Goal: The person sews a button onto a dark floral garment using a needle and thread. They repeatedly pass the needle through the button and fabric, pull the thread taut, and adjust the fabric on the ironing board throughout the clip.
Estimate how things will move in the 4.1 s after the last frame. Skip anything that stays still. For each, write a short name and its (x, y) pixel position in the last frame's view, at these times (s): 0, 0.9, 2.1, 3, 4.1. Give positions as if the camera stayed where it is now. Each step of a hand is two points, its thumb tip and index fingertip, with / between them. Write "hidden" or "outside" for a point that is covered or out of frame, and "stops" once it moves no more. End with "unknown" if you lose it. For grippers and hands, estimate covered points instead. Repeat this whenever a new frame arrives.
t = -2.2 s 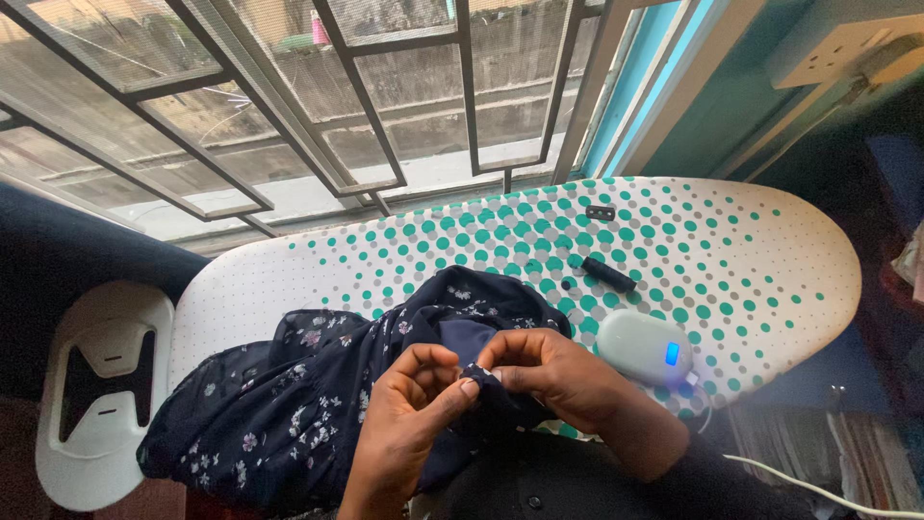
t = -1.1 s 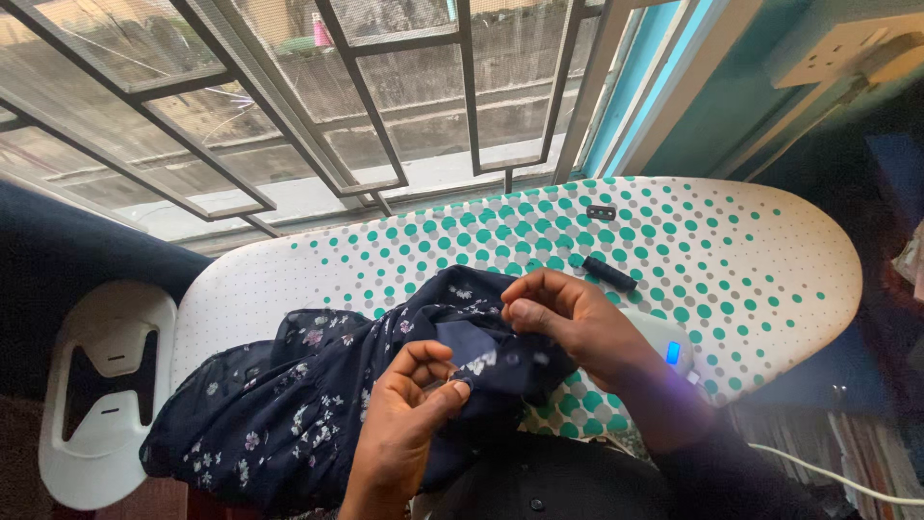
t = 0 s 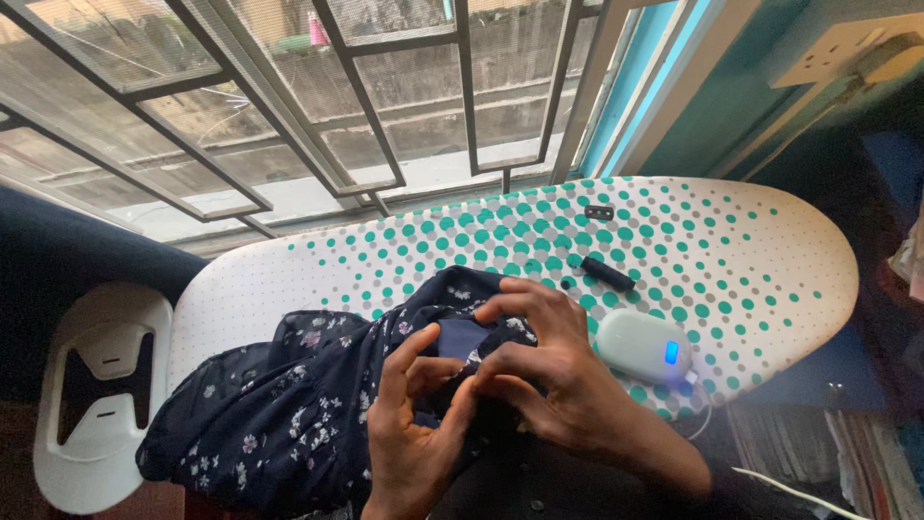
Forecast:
left hand: (474, 387)/(432, 328) (455, 393)/(428, 332) (467, 389)/(435, 330) (476, 385)/(440, 326) (466, 417)/(450, 341)
right hand: (488, 395)/(487, 389) (492, 385)/(499, 377) (500, 370)/(503, 365) (496, 384)/(487, 370) (497, 381)/(498, 386)

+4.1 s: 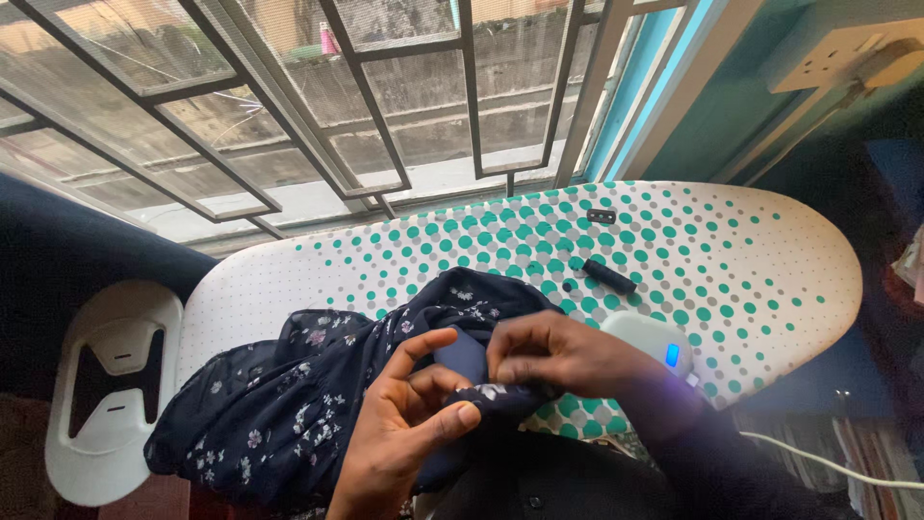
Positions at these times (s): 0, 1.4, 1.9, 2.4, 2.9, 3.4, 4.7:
left hand: (471, 412)/(456, 338) (455, 379)/(451, 338) (462, 381)/(452, 338) (458, 371)/(450, 336) (454, 370)/(447, 335) (463, 382)/(446, 334) (444, 384)/(427, 343)
right hand: (502, 378)/(502, 383) (493, 367)/(499, 361) (493, 375)/(502, 367) (500, 355)/(505, 348) (489, 367)/(493, 362) (485, 370)/(489, 363) (496, 368)/(492, 369)

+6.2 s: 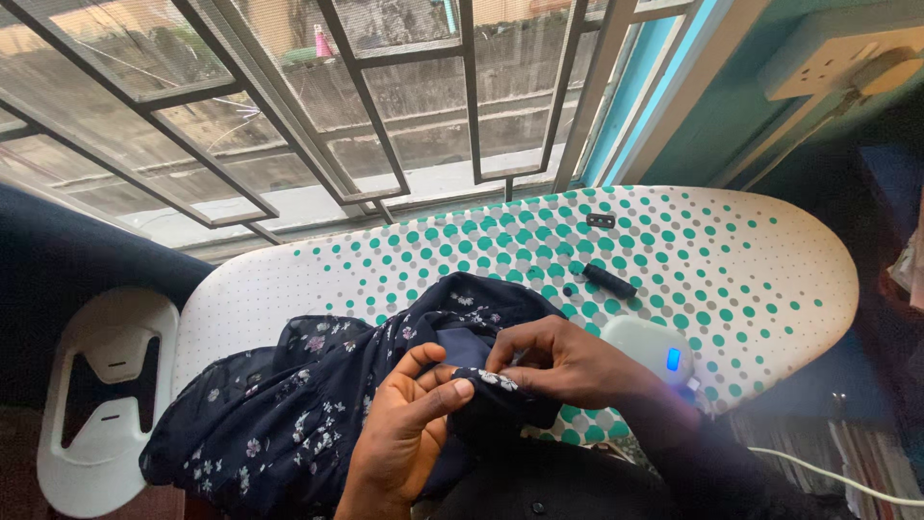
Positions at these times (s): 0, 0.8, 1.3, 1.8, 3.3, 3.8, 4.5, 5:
right hand: (502, 382)/(491, 384) (502, 379)/(494, 382) (502, 377)/(497, 380) (504, 382)/(497, 384) (517, 334)/(509, 336) (508, 369)/(500, 372) (514, 363)/(508, 365) (509, 372)/(506, 375)

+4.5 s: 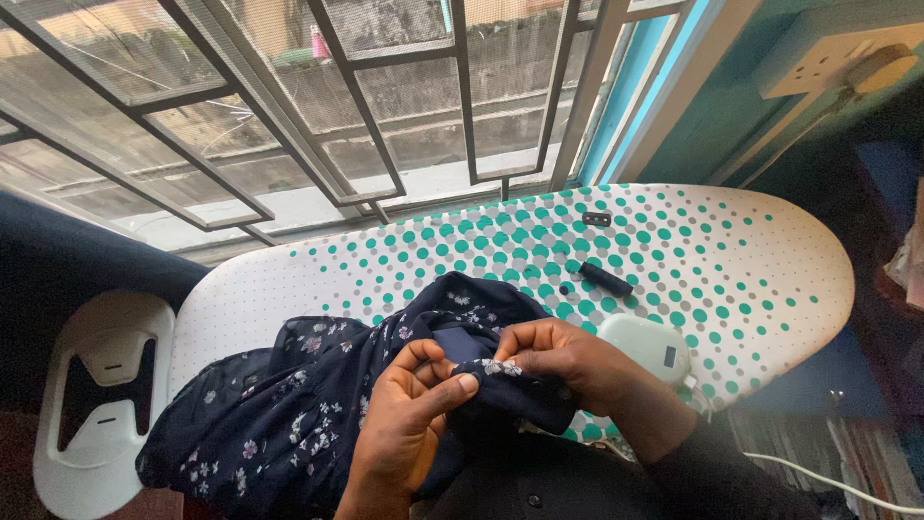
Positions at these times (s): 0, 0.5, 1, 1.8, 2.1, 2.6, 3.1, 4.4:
dark floral garment: (331, 400) (331, 402) (331, 403) (333, 402) (335, 400) (362, 391) (372, 393) (349, 386)
sewing needle with thread: hidden hidden hidden (486, 361) (494, 360) (579, 351) (588, 343) (485, 349)
left hand: (466, 381)/(446, 351) (467, 382)/(445, 354) (469, 385)/(451, 357) (471, 384)/(454, 357) (470, 377)/(451, 355) (504, 373)/(487, 351) (514, 372)/(497, 351) (482, 355)/(469, 335)
right hand: (511, 363)/(504, 365) (506, 372)/(502, 375) (503, 381)/(493, 383) (503, 376)/(495, 366) (515, 368)/(504, 353) (587, 354)/(600, 357) (594, 344)/(611, 364) (490, 366)/(495, 355)

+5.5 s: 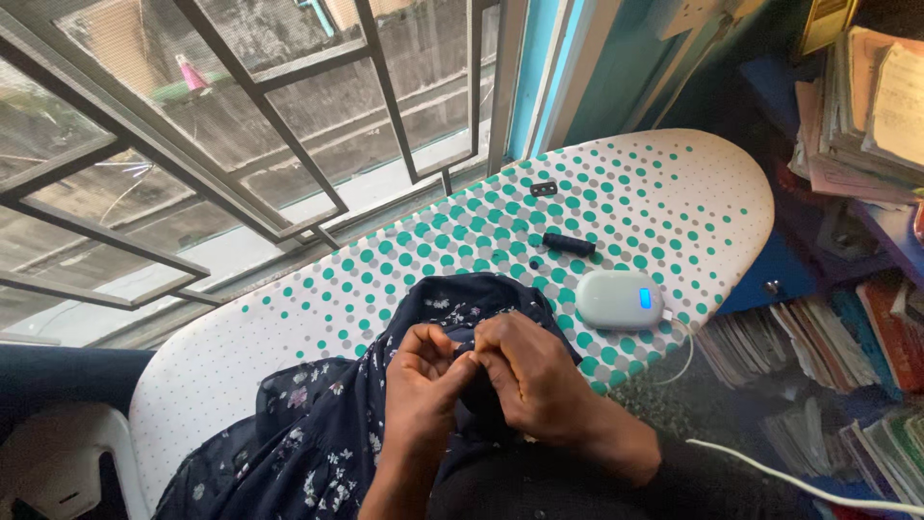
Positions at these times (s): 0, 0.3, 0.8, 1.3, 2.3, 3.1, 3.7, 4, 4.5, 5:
dark floral garment: (344, 425) (340, 425) (338, 425) (333, 427) (335, 420) (330, 421) (333, 422) (329, 427) (327, 427) (322, 431)
sewing needle with thread: (471, 351) (471, 350) (472, 350) (454, 349) (446, 358) hidden hidden (458, 358) (470, 351) (455, 366)
left hand: (473, 357)/(449, 341) (473, 354)/(450, 344) (473, 355)/(447, 348) (455, 351)/(437, 341) (450, 364)/(437, 342) (451, 364)/(436, 340) (450, 362)/(438, 344) (464, 360)/(443, 340) (447, 357)/(444, 338) (454, 365)/(441, 337)
right hand: (481, 354)/(484, 349) (480, 358)/(484, 352) (484, 359)/(486, 351) (463, 360)/(465, 353) (455, 363)/(458, 356) (455, 369)/(454, 361) (458, 377)/(458, 368) (469, 360)/(465, 351) (477, 355)/(475, 354) (464, 378)/(465, 370)

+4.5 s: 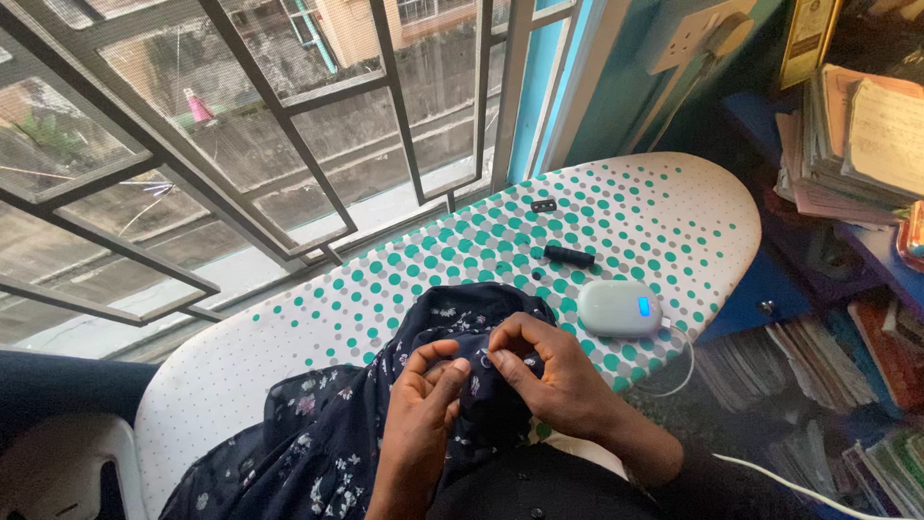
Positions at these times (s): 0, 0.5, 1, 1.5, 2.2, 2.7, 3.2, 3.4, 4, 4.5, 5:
dark floral garment: (346, 430) (345, 431) (344, 437) (340, 443) (335, 449) stops
sewing needle with thread: (488, 354) (475, 366) (469, 367) (463, 365) (457, 364) (464, 364) (474, 361) (462, 368) (461, 359) (461, 356) (451, 358)
left hand: (464, 363)/(459, 345) (471, 370)/(456, 345) (471, 374)/(451, 355) (464, 372)/(441, 358) (460, 372)/(435, 365) (468, 372)/(439, 375) (476, 372)/(451, 384) (466, 370)/(439, 375) (465, 364)/(442, 370) (460, 362)/(433, 374) (451, 365)/(425, 378)
right hand: (495, 358)/(493, 357) (483, 379)/(485, 369) (480, 375)/(483, 368) (478, 371)/(476, 363) (472, 369)/(471, 363) (475, 368)/(480, 365) (484, 359)/(485, 359) (473, 382)/(473, 377) (476, 368)/(477, 365) (470, 355)/(471, 354) (463, 357)/(460, 355)

